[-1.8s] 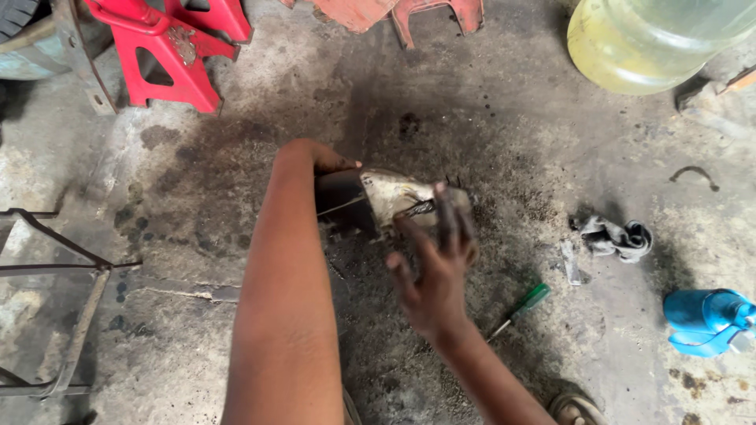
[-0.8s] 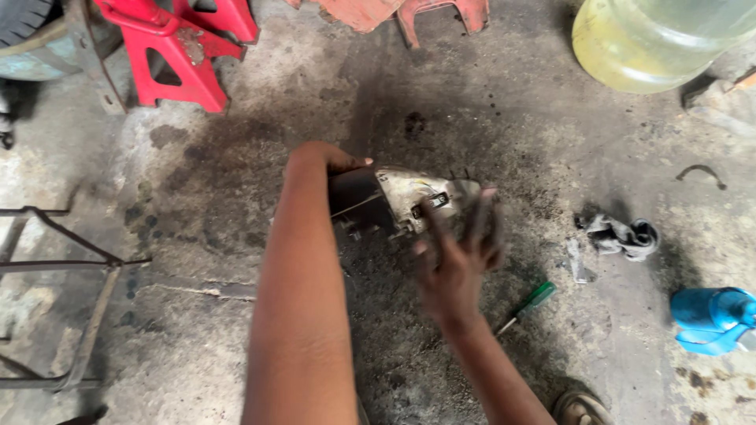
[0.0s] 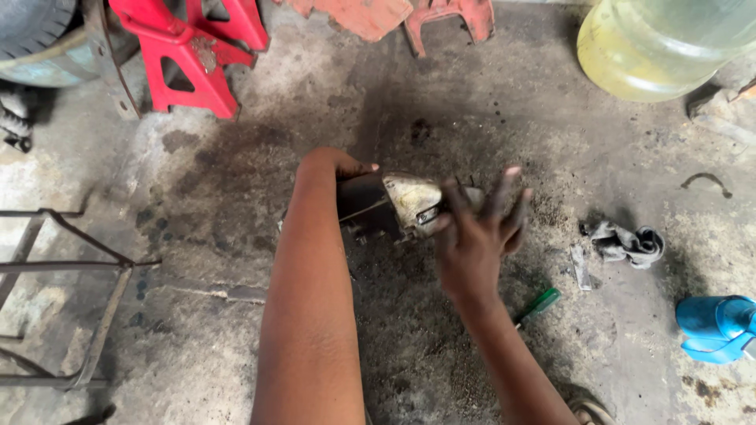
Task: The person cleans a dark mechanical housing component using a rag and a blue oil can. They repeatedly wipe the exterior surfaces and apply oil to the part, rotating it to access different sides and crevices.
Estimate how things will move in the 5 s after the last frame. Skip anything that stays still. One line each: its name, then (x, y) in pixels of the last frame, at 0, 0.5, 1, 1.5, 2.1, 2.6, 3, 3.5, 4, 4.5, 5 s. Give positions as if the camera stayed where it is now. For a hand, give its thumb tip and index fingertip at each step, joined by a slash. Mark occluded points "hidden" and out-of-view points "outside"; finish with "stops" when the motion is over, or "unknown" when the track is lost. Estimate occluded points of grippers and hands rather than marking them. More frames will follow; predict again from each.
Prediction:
dirty gray rag: (625, 243) (625, 243) (625, 243) (625, 243) (625, 243) (625, 243) (625, 243) (625, 243) (625, 243) (636, 246) (597, 257)
right hand: (434, 214)/(432, 187) (420, 235)/(425, 203) (414, 233)/(416, 201) (435, 243)/(444, 209) (427, 252)/(426, 222) (409, 236)/(407, 197) (405, 214)/(403, 181) (404, 246)/(408, 206) (444, 257)/(452, 217) (665, 242)/(680, 245) (602, 250)/(615, 240)

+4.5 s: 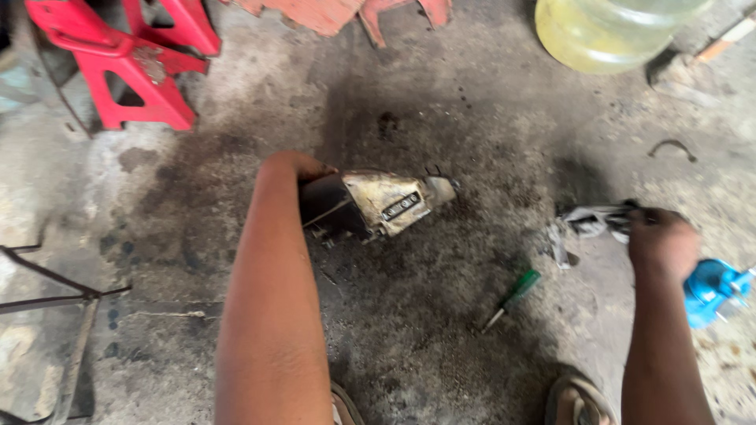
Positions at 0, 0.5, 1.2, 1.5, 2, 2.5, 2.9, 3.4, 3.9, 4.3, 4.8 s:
dark engine housing with metal plate: (352, 205) (352, 203) (358, 211) (364, 215) (358, 214) (367, 216) (372, 224) (378, 228) (382, 228) (381, 227) (377, 221)
dirty gray rag: (607, 220) (572, 233) (622, 187) (612, 200) (377, 182) (386, 274) (432, 246) (423, 271) (423, 280) (428, 289) (438, 284)
left hand: (335, 170)/(319, 177) (335, 168)/(321, 178) (340, 168)/(327, 175) (333, 180)/(320, 184) (327, 183)/(314, 191) (318, 191)/(315, 208) (342, 212)/(340, 226) (344, 212)/(344, 228) (349, 211)/(350, 226) (349, 210)/(349, 225) (346, 209)/(344, 223)
right hand: (634, 213)/(648, 214) (576, 225)/(587, 215) (642, 198)/(629, 189) (630, 187)/(614, 176) (388, 179)/(384, 156) (406, 251)/(409, 238) (431, 238)/(438, 223) (432, 264)/(425, 250) (430, 265)/(433, 251) (436, 278)/(431, 261) (443, 268)/(442, 253)

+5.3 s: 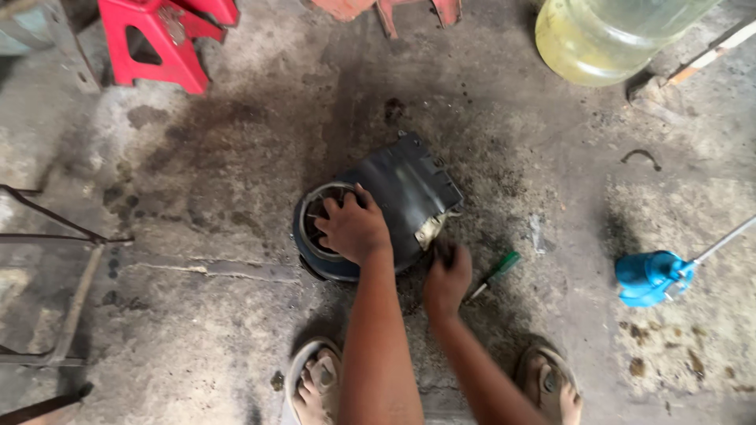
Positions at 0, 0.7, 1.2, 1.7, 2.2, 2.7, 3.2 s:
right hand: (441, 250)/(445, 244) (443, 245)/(446, 238) (447, 241)/(448, 234) (452, 227)/(455, 221) (449, 248)/(451, 241) (446, 259)/(443, 247) (434, 251)/(437, 238)

